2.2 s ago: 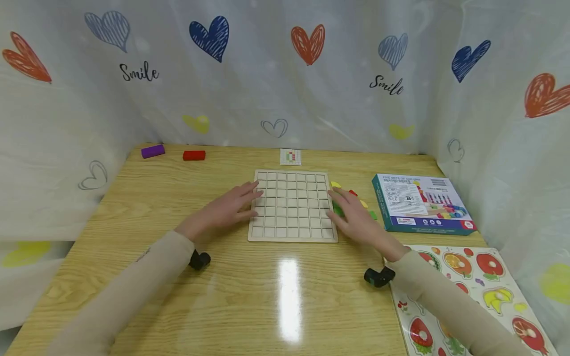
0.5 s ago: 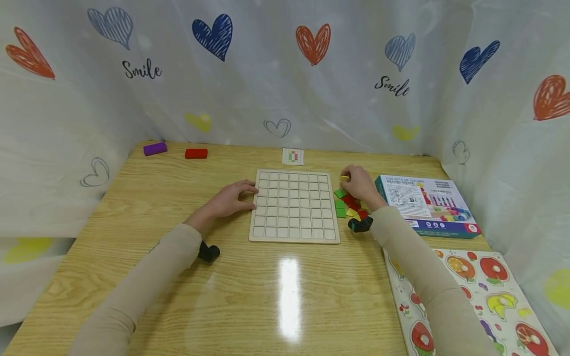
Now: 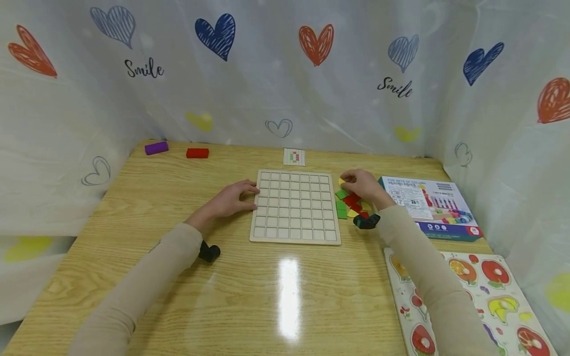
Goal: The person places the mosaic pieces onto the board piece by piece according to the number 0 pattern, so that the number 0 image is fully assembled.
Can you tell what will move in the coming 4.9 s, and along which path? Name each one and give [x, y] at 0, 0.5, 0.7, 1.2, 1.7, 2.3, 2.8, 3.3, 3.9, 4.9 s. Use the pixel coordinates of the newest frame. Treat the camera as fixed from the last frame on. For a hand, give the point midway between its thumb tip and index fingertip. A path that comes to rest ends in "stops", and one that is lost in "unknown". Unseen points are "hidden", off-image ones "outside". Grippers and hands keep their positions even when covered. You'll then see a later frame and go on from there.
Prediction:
yellow triangular mosaic tile: [343, 182] [341, 183] [339, 181] [293, 182] [284, 185] stops
yellow triangular mosaic tile: [366, 206] [366, 206] [366, 206] [366, 206] [366, 206] [366, 206] [366, 206] [364, 204] [362, 202] [359, 192]
right hand: [339, 181] [338, 182] [337, 180] [292, 181] [282, 184] [283, 184] [292, 180] [344, 183] [361, 202] [356, 191]

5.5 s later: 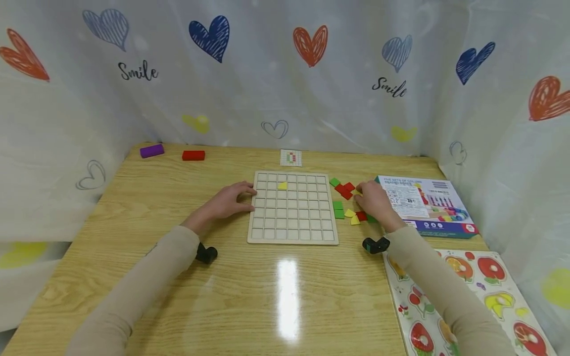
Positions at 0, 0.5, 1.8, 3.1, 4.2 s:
yellow triangular mosaic tile: [355, 192] [361, 189] [302, 184] stops
right hand: [354, 193] [355, 188] [299, 185] [298, 186] [305, 184]

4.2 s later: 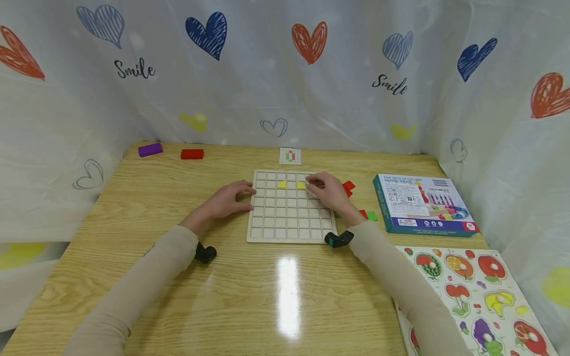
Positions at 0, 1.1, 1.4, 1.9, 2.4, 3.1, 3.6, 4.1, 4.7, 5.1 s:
red square mosaic tile: [362, 214] [361, 214] [356, 208] [356, 207] [355, 202] [353, 201] [352, 200] [343, 187] [307, 179] [298, 182]
right hand: [305, 183] [362, 211] [357, 205] [359, 204] [352, 203] [352, 201] [352, 200] [339, 188] [306, 180] [298, 181]

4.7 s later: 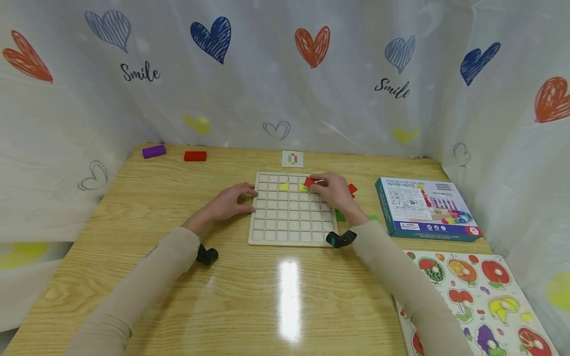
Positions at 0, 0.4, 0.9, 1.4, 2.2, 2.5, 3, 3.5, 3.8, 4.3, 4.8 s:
red square mosaic tile: [309, 182] [300, 185] [294, 187] stops
right hand: [308, 182] [300, 183] [293, 185] [293, 186] [293, 185] [304, 181] [340, 192] [351, 206] [351, 208] [350, 197] [348, 194]

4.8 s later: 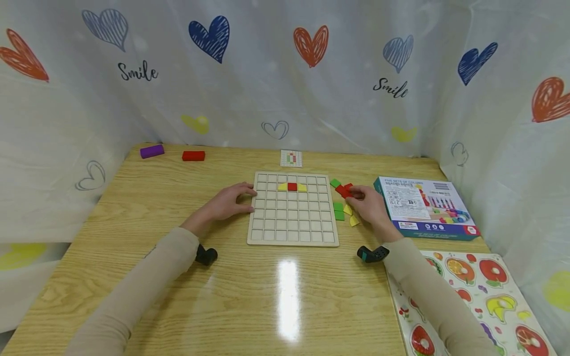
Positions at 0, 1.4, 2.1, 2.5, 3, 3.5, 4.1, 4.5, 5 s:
red square mosaic tile: [347, 193] [345, 191] [308, 196] [303, 196] stops
right hand: [347, 194] [344, 192] [307, 195] [303, 195] [303, 194] [302, 195] [301, 195] [312, 188] [349, 180]

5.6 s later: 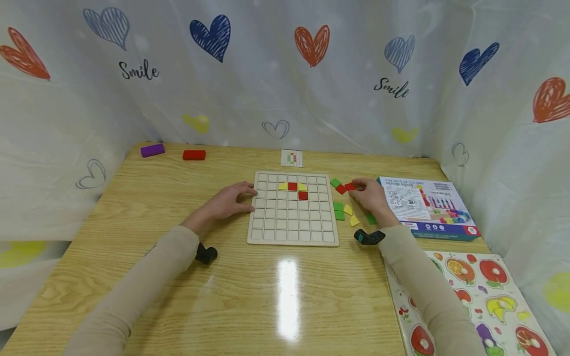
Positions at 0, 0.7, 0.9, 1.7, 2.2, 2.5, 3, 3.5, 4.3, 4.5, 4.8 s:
red square mosaic tile: [350, 186] [351, 184] [351, 183] [350, 183] [319, 194] [307, 203] stops
right hand: [350, 186] [350, 184] [350, 184] [349, 182] [318, 194] [308, 201] [304, 204] [303, 204] [304, 205] [304, 205] [310, 202]

